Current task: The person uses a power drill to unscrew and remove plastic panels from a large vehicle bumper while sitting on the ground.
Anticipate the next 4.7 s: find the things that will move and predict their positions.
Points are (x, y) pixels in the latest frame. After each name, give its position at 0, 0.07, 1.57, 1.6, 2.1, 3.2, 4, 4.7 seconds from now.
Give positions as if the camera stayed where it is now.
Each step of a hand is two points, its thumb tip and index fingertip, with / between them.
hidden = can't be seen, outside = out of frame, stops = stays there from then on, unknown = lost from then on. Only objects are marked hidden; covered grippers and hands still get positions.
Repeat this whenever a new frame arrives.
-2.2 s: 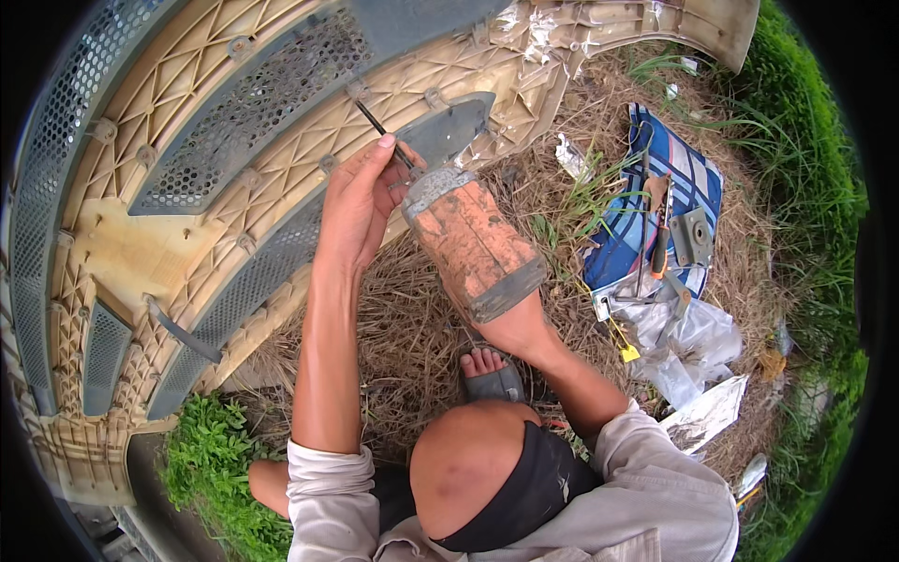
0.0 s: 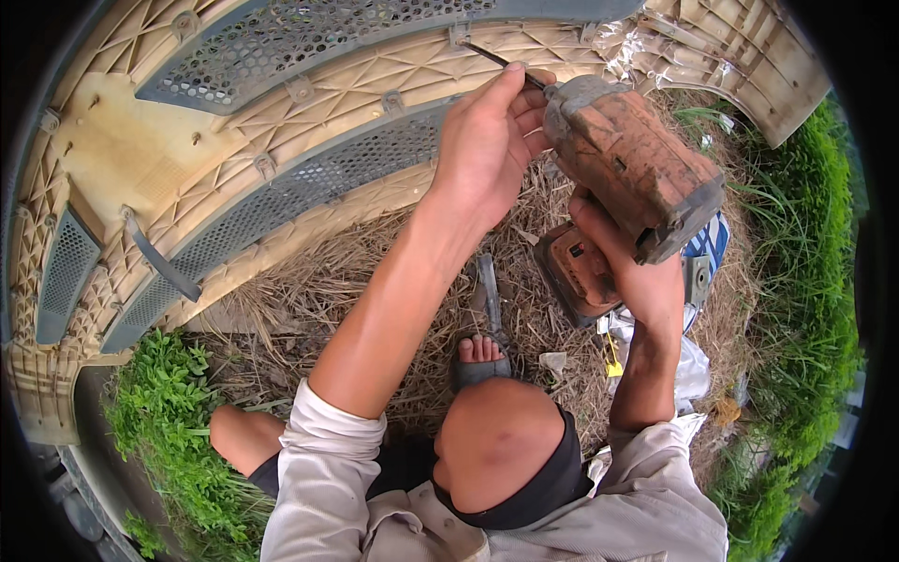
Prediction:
orange cordless power drill: (625, 169) (621, 168) (569, 213) (565, 213) (560, 242) (414, 254) (392, 244) (404, 265)
left hand: (510, 61)/(554, 77) (509, 60)/(559, 73) (439, 40)/(470, 48) (441, 39)/(471, 48) (444, 40)/(461, 50) (301, 103)/(325, 98) (301, 102)/(328, 99) (299, 100)/(328, 88)
right hand: (570, 213)/(581, 188) (564, 214)/(576, 189) (522, 243)/(534, 206) (521, 244)/(532, 207) (515, 286)/(526, 244) (403, 305)/(399, 248) (381, 304)/(397, 229) (380, 314)/(396, 246)

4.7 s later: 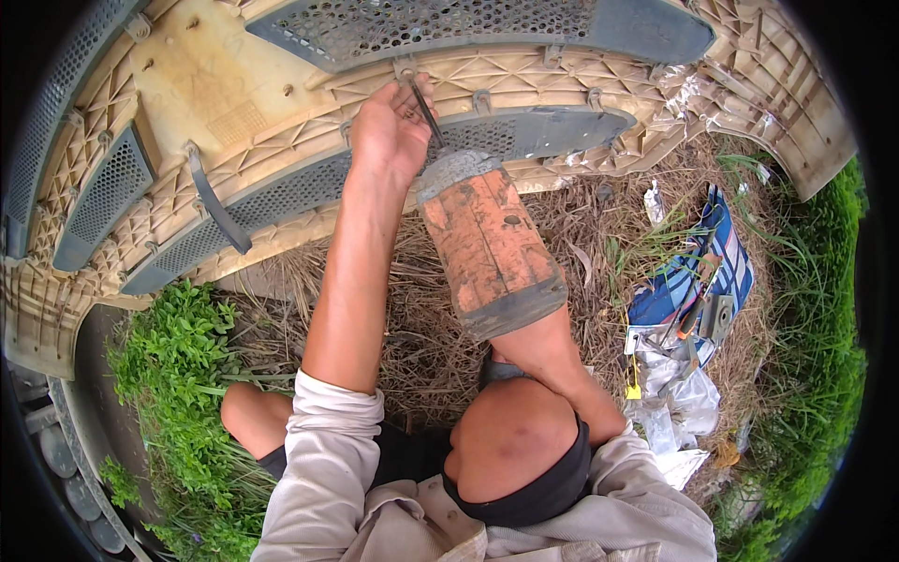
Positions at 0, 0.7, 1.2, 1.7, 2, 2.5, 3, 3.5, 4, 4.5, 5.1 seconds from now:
orange cordless power drill: (489, 244) (474, 251) (461, 251) (497, 282) (543, 259) (401, 136) (406, 143) (396, 149) (390, 161) (379, 163) (238, 120)
left hand: (394, 82)/(421, 78) (388, 76)/(422, 76) (391, 70)/(423, 75) (382, 72)/(406, 74) (319, 24)/(348, 16) outside outside/(356, 1) outside/(345, 9) outside/(347, 12) outside/(343, 19) outside
right hand: (458, 287)/(484, 227) (460, 293)/(492, 242) (458, 293)/(493, 247) (483, 321)/(509, 253) (482, 326)/(496, 239) (394, 203)/(422, 105) (396, 210)/(430, 109) (395, 210)/(432, 132) (393, 218)/(427, 146) (361, 229)/(398, 148) (290, 216)/(346, 144)

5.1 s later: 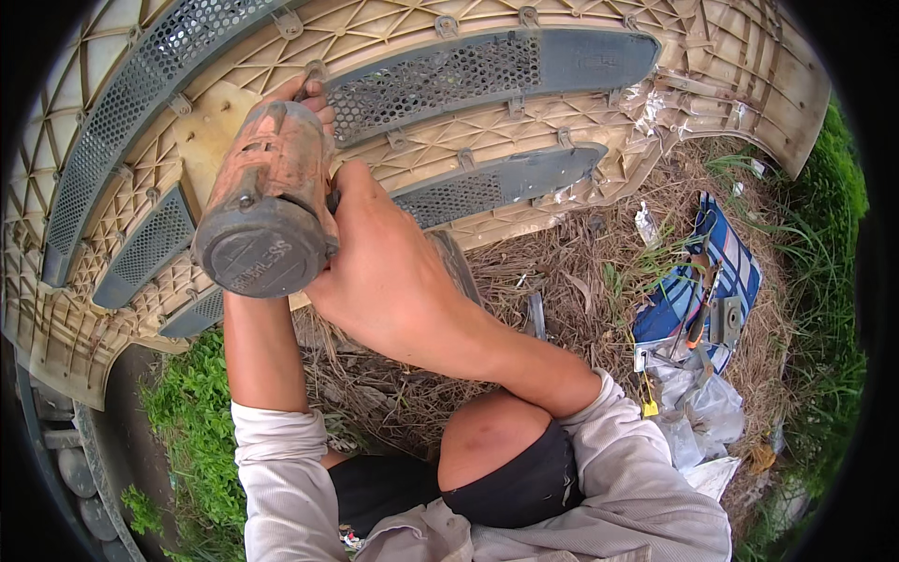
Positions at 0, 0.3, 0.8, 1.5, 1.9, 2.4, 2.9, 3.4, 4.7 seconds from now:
orange cordless power drill: (271, 194) (257, 190) (251, 209) (247, 213) (271, 188) (273, 198) (406, 189) (480, 173) (451, 119)
left hand: (310, 76)/(317, 88) (290, 81)/(307, 87) (308, 89)/(305, 98) (314, 73)/(292, 71) (318, 79)/(293, 76) (316, 71)/(296, 74) (320, 74)/(305, 75) (319, 79)/(307, 70) (332, 76)/(324, 60)
right hand: (310, 258)/(345, 208) (278, 260)/(327, 207) (291, 272)/(327, 223) (296, 276)/(328, 226) (284, 262)/(341, 208) (319, 271)/(345, 217) (395, 259)/(408, 170) (415, 238)/(415, 194) (405, 177)/(411, 154)

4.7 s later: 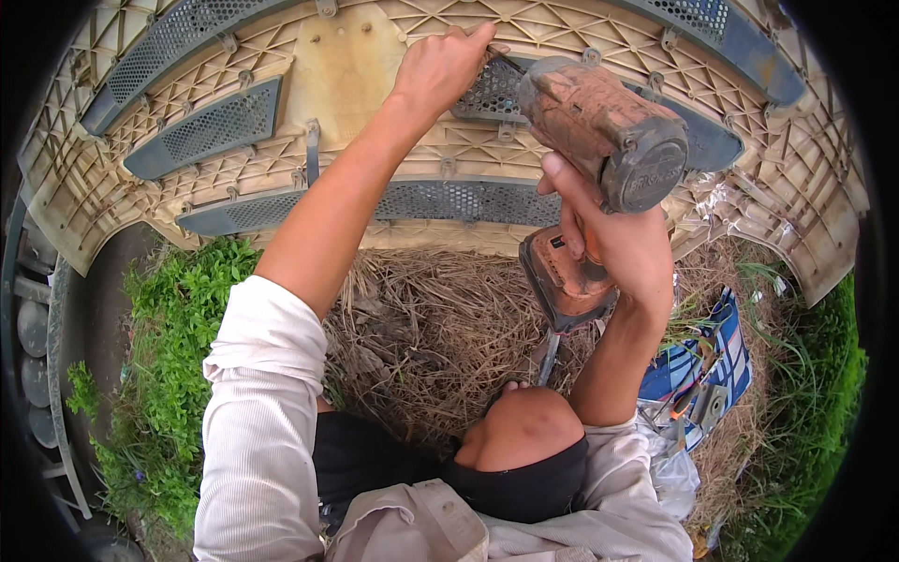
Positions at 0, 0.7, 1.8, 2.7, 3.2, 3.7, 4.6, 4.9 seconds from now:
orange cordless power drill: (597, 140) (562, 146) (434, 229) (502, 309) (591, 281) (631, 273) (638, 229) (634, 214)
left hand: (478, 53)/(477, 37) (493, 53)/(473, 45) (474, 65)/(457, 98) (477, 4)/(513, 33) outside/(475, 7) outside (619, 91)/(623, 123) (611, 84)/(617, 114)
right hand: (546, 167)/(547, 151) (482, 181)/(509, 162) (441, 239)/(479, 179) (493, 270)/(508, 238) (540, 300)/(511, 263) (641, 292)/(574, 257) (590, 234)/(620, 204) (599, 217)/(615, 200)

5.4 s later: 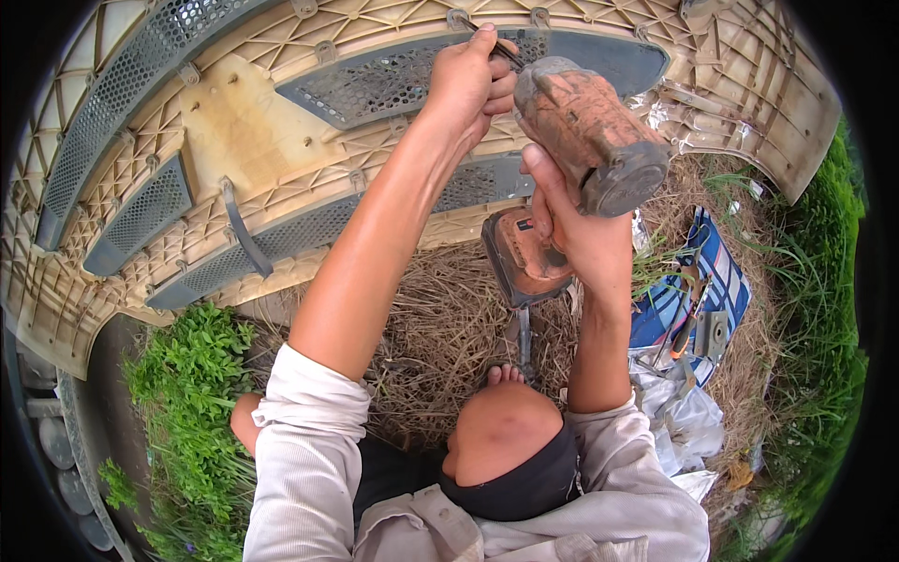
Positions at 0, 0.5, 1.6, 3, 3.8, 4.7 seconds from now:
orange cordless power drill: (583, 138) (619, 119) (582, 125) (566, 160) (655, 256) (694, 234)
left hand: (487, 26)/(513, 50) (481, 20)/(520, 37) (457, 26)/(465, 9) (475, 15)/(477, 8) (609, 129)/(618, 149) (624, 124)/(634, 132)
right hand: (529, 155)/(540, 147) (575, 159)/(580, 126) (521, 146)/(530, 131) (504, 179)/(524, 149) (628, 249)/(619, 236) (673, 230)/(662, 227)

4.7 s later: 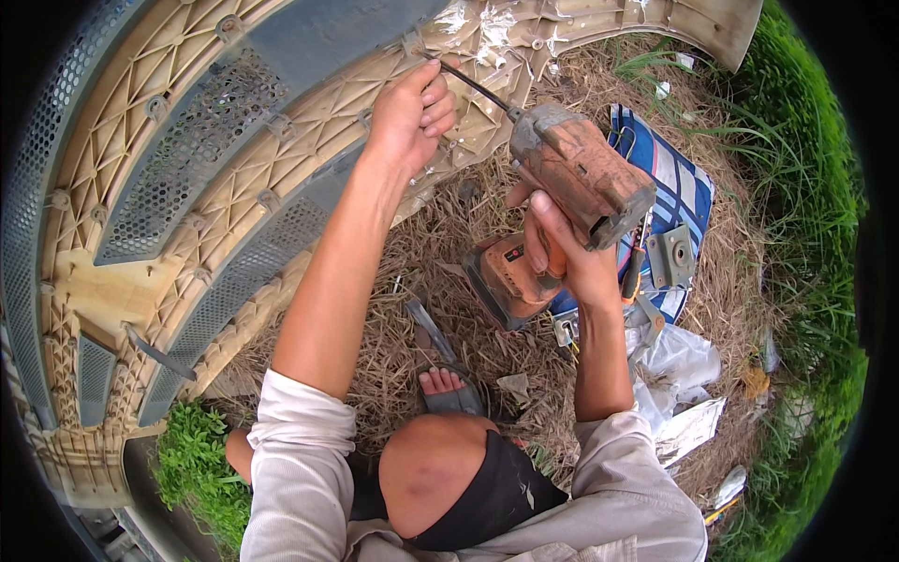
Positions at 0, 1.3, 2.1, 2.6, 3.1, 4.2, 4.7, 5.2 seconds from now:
orange cordless power drill: (576, 183) (585, 161) (588, 178) (645, 205) (621, 31) (620, 1) outside outside
left hand: (433, 63)/(455, 65) (423, 64)/(449, 62) (417, 50)/(441, 49) (430, 66)/(446, 80) (348, 192)/(348, 239) (274, 213)/(279, 257) (195, 162)/(222, 165) unknown
right hand: (532, 195)/(523, 188) (564, 169)/(538, 153) (563, 189)/(541, 164) (628, 219)/(577, 196) (589, 32)/(551, 25) (587, 9)/(563, 9) outside outside

